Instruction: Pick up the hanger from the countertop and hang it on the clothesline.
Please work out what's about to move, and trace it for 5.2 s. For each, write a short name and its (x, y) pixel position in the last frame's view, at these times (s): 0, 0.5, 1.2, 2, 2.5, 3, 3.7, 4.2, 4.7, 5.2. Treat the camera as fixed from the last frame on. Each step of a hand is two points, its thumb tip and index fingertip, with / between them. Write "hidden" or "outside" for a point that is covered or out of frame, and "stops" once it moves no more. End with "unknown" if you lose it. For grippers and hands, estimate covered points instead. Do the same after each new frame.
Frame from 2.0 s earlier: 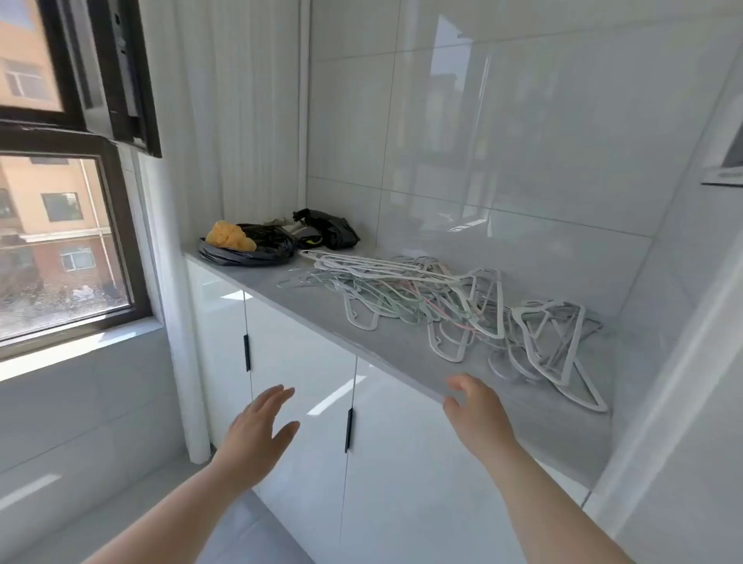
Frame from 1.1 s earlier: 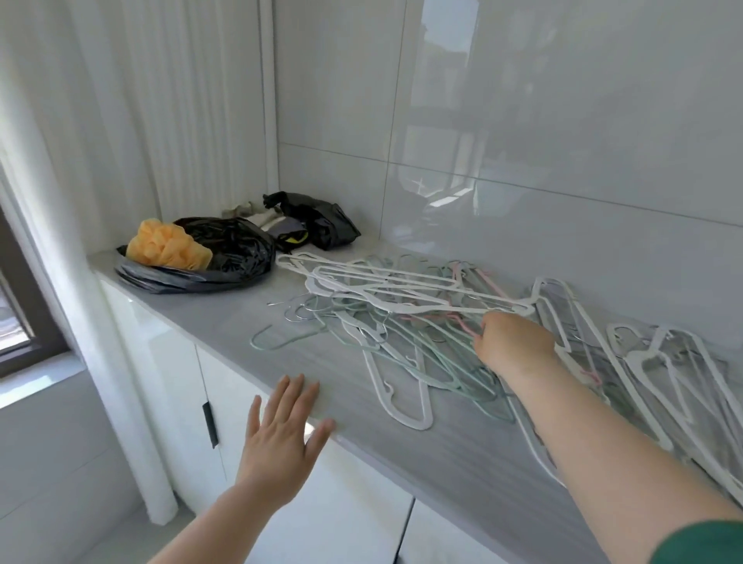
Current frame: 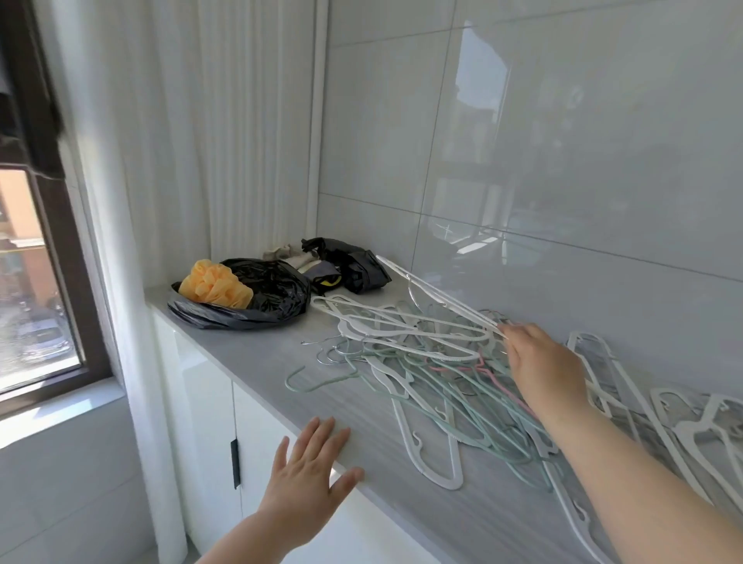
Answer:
white plastic hanger: (447, 300) (353, 298) hidden hidden hidden hidden hidden hidden hidden hidden
left hand: (359, 461)/(346, 419) (360, 331)/(371, 291) unknown
right hand: (512, 353)/(502, 336) (445, 405)/(433, 367) unknown

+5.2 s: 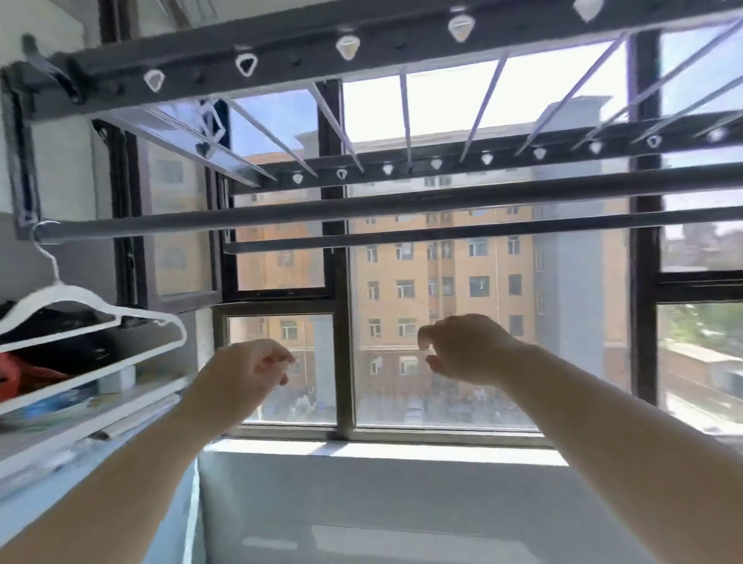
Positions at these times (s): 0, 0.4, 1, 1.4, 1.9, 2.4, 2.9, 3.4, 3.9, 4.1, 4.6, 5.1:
left hand: (286, 360)/(298, 366) outside unknown
right hand: (420, 350)/(415, 336) outside unknown

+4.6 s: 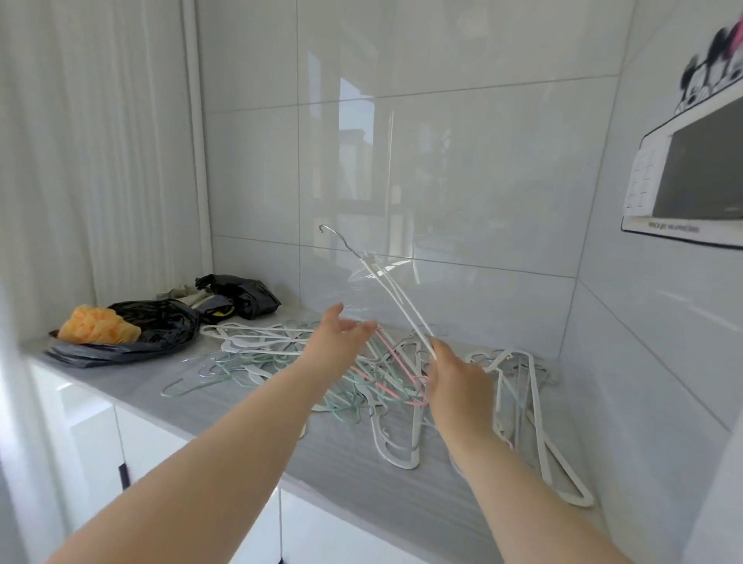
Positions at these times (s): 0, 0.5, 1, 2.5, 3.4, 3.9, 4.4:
white plastic hanger: (398, 298) (235, 335) hidden hidden hidden hidden hidden
left hand: (371, 318)/(339, 299) (239, 338)/(233, 321) unknown
right hand: (440, 361)/(433, 338) (239, 441)/(245, 396) unknown

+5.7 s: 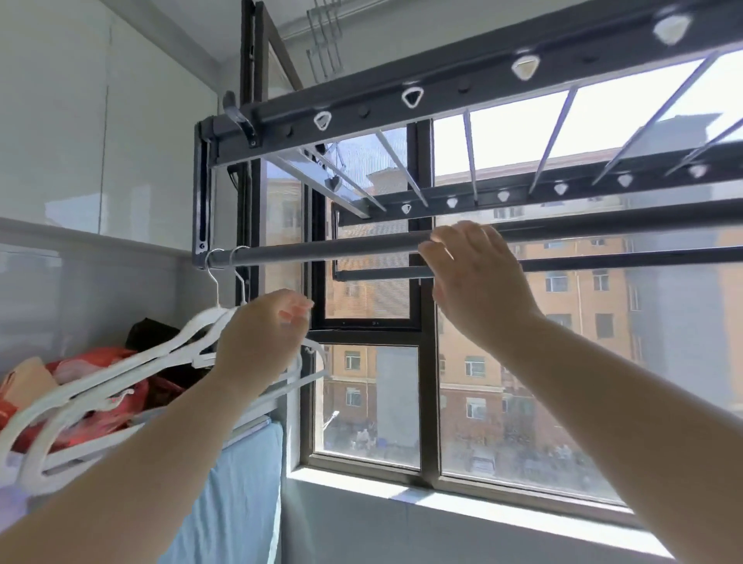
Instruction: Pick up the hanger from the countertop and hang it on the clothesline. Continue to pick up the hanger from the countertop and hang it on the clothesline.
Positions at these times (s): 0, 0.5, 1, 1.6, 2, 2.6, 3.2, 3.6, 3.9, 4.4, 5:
left hand: (305, 302)/(312, 299) outside unknown
right hand: (460, 286)/(444, 263) outside unknown

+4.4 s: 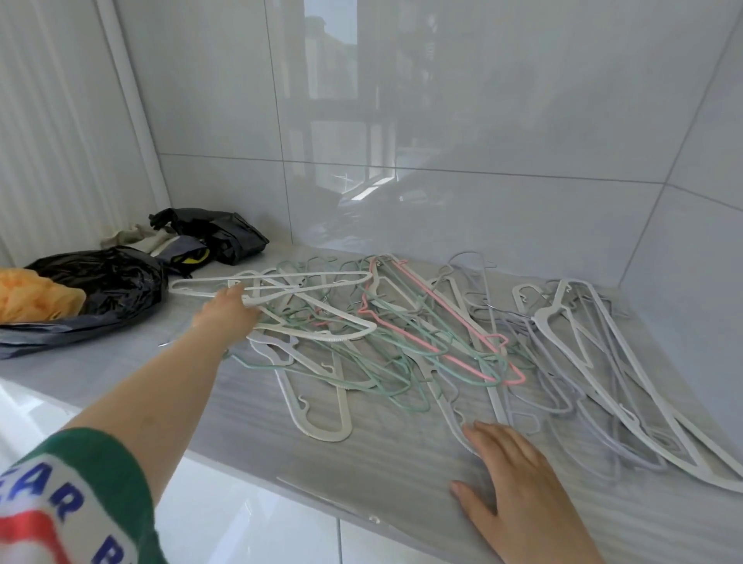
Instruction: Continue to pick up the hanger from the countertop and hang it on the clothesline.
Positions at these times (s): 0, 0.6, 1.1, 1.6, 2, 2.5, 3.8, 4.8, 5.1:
white plastic hanger: (271, 285) (271, 283) (284, 278) (290, 251) (215, 363) hidden hidden hidden hidden
left hand: (254, 307)/(241, 284) (264, 306)/(266, 288) (265, 297)/(268, 283) (257, 277)/(276, 268) outside/(213, 525) unknown
right hand: (453, 509)/(465, 441) (444, 500)/(456, 446) (447, 508)/(463, 444) (512, 464)/(476, 451) (412, 441)/(397, 355) unknown

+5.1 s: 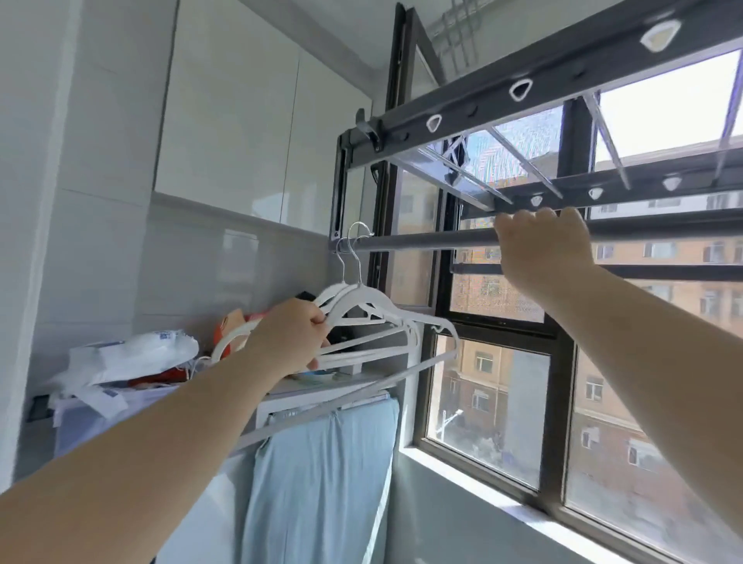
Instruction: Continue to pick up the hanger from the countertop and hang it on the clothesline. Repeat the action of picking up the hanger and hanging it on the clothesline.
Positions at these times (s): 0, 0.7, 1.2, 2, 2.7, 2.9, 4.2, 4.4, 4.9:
white plastic hanger: (346, 355) (374, 334) (377, 332) (369, 337) hidden hidden hidden hidden hidden
left hand: (320, 321)/(333, 337) (353, 308)/(361, 320) (358, 309)/(366, 319) (346, 311)/(345, 295) unknown
right hand: (510, 240)/(504, 220) (509, 242)/(502, 220) (512, 247)/(506, 225) (587, 300)/(577, 274) unknown

